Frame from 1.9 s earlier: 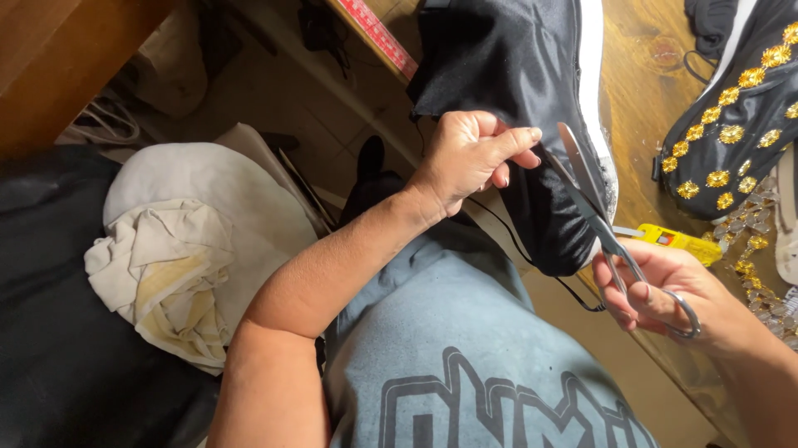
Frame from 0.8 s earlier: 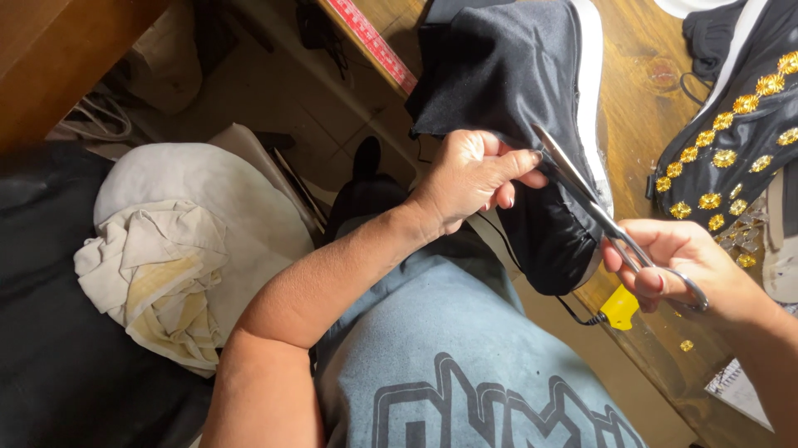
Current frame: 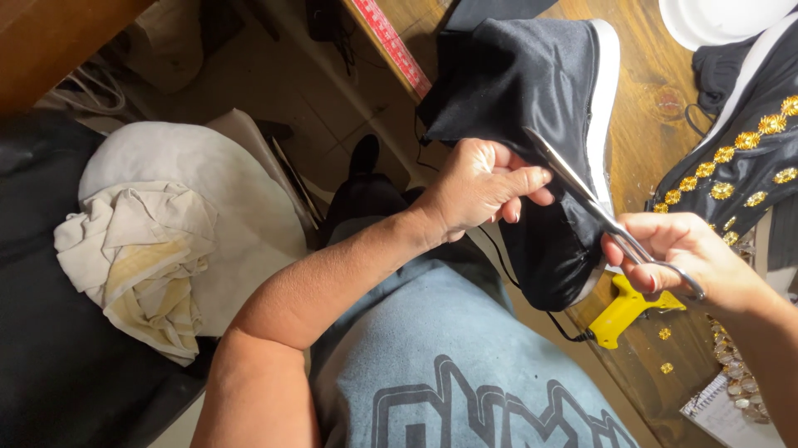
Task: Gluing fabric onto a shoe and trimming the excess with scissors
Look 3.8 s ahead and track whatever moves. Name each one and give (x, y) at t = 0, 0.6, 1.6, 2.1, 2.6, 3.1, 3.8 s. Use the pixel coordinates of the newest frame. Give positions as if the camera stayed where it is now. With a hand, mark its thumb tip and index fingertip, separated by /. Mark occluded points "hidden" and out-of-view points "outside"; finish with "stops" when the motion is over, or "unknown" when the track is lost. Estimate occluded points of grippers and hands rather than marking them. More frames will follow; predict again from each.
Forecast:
black satin-covered shoe with white sole: (539, 152) (537, 149) (524, 151) (524, 149) (524, 150) (519, 149) (513, 146)
metal scissors: (607, 218) (609, 201) (606, 176) (594, 164) (601, 154) (575, 140) (560, 127)
left hand: (546, 170)/(544, 184) (544, 176)/(541, 183) (489, 139)/(487, 154) (501, 149)/(477, 141) (500, 155)/(461, 149) (500, 162)/(487, 148) (501, 167)/(482, 180)
right hand: (630, 277)/(617, 267) (628, 249)/(620, 245) (633, 222)/(625, 219) (637, 202)/(612, 207) (642, 212)/(624, 192) (615, 186)/(613, 179) (602, 169)/(607, 159)

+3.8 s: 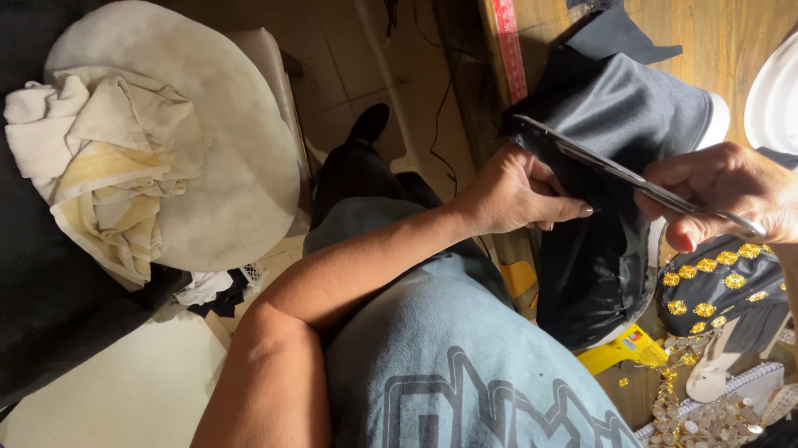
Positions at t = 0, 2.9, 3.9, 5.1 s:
black satin-covered shoe with white sole: (608, 193) (679, 230) (744, 269) (755, 252)
metal scissors: (641, 184) hidden outside outside
left hand: (588, 209)/(560, 213) (643, 219)/(726, 226) (765, 192)/(789, 211) outside

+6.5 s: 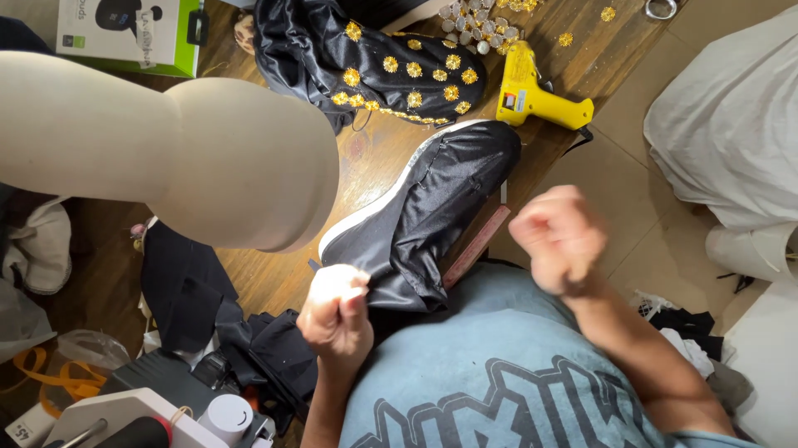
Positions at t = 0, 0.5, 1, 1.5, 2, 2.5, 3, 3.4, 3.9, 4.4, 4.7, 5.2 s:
black satin-covered shoe with white sole: (418, 214) (423, 223) (418, 231) (412, 226) (393, 218) (385, 221) (408, 212) (408, 212) (404, 209) (390, 219) (384, 220) (394, 209)
yellow hot glue gun: (530, 92) (530, 92) (522, 99) (636, 112) (491, 227) (486, 223) (476, 233) (472, 224) (452, 231) (442, 282) (517, 204) (479, 234)
left hand: (366, 287)/(363, 296) (395, 283)/(367, 254) (404, 291)/(388, 262) (396, 291)/(369, 256) (343, 280)/(354, 253) (325, 269)/(333, 245) (332, 268)/(349, 264) (356, 272)/(346, 281) (338, 268)/(338, 262) (347, 268)/(349, 265) (339, 269)/(343, 259) (336, 261)/(327, 245)
right hand: (514, 228)/(517, 236) (557, 180)/(581, 177) (550, 149)/(552, 92) (621, 117)/(619, 108) (477, 265)/(444, 214) (444, 292)/(441, 240) (433, 250)/(441, 242) (428, 258)/(417, 241) (413, 243)/(414, 234) (407, 283)/(413, 261) (492, 248)/(464, 213) (457, 262)/(445, 222)

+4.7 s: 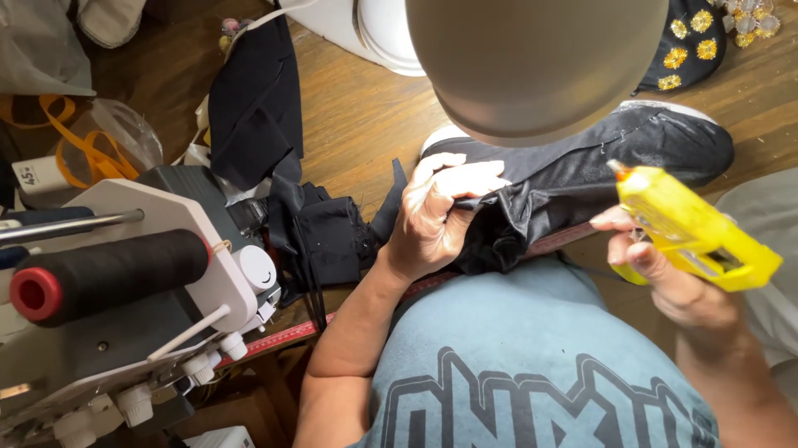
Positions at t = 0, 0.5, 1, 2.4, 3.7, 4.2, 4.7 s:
yellow hot glue gun: (686, 230) (669, 248) (638, 242) (675, 211) (687, 220) (784, 112) (790, 83)
left hand: (476, 199)/(486, 190) (468, 187)/(466, 165) (470, 194)/(492, 190) (465, 193)/(486, 183) (480, 211)/(487, 212) (482, 211)/(497, 209) (483, 212)/(504, 202)
right hand: (616, 257)/(597, 205) (604, 258)/(612, 210) (581, 279)/(567, 231) (631, 223)/(617, 243) (669, 285)/(717, 205) (765, 160)/outside (603, 218)/(604, 144)

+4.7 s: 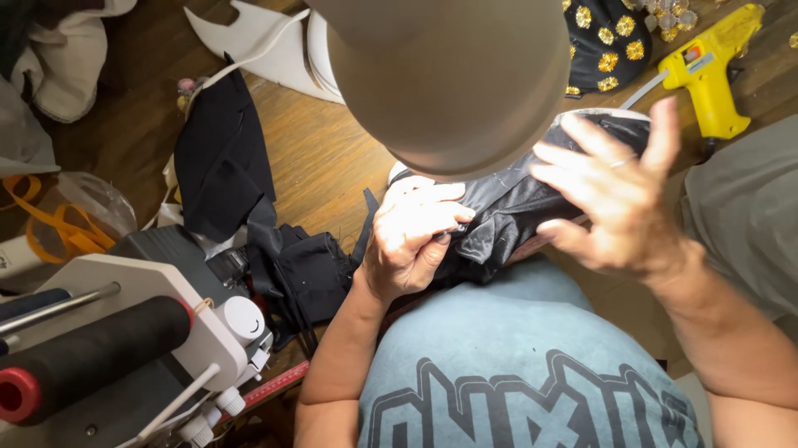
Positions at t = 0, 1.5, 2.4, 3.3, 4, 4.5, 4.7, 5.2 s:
black satin-covered shoe with white sole: (517, 193) (518, 200) (532, 197) (536, 196) (549, 196) (477, 226) (479, 228) (489, 230)
left hand: (446, 233)/(465, 220) (451, 237)/(468, 226) (466, 256)/(459, 237) (502, 242)/(493, 216) (462, 195)/(512, 177) (447, 191)/(458, 179) (447, 195)/(456, 181) (443, 202)/(492, 182)
right hand: (558, 224)/(552, 151) (502, 181)/(509, 173) (650, 239)/(651, 237) (562, 209)/(559, 160) (586, 210)/(605, 148) (490, 266)/(527, 171) (492, 268)/(528, 181) (488, 266)/(521, 192)

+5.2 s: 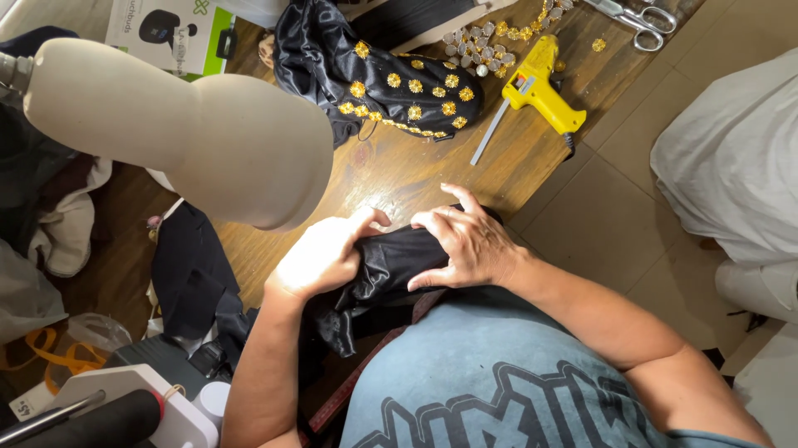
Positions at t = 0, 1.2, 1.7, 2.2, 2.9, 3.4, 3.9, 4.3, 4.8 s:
black satin-covered shoe with white sole: (399, 261) (394, 264) (401, 269) (397, 265) (400, 256) (386, 284) (383, 296) (365, 297) (381, 284)
left hand: (353, 250)/(388, 222) (364, 285)/(350, 286) (357, 251)/(314, 236) (349, 297)/(318, 290) (367, 250)/(364, 240) (331, 339)/(298, 324) (332, 319)/(307, 315) (291, 334)/(296, 341) (310, 335)/(303, 334)
right hand: (409, 291)/(413, 223) (445, 249)/(448, 230) (457, 254)/(452, 237) (453, 252)/(448, 235) (456, 266)/(453, 254) (391, 258)/(374, 248) (374, 278)/(358, 282) (378, 320)/(379, 307) (332, 216)/(322, 219)

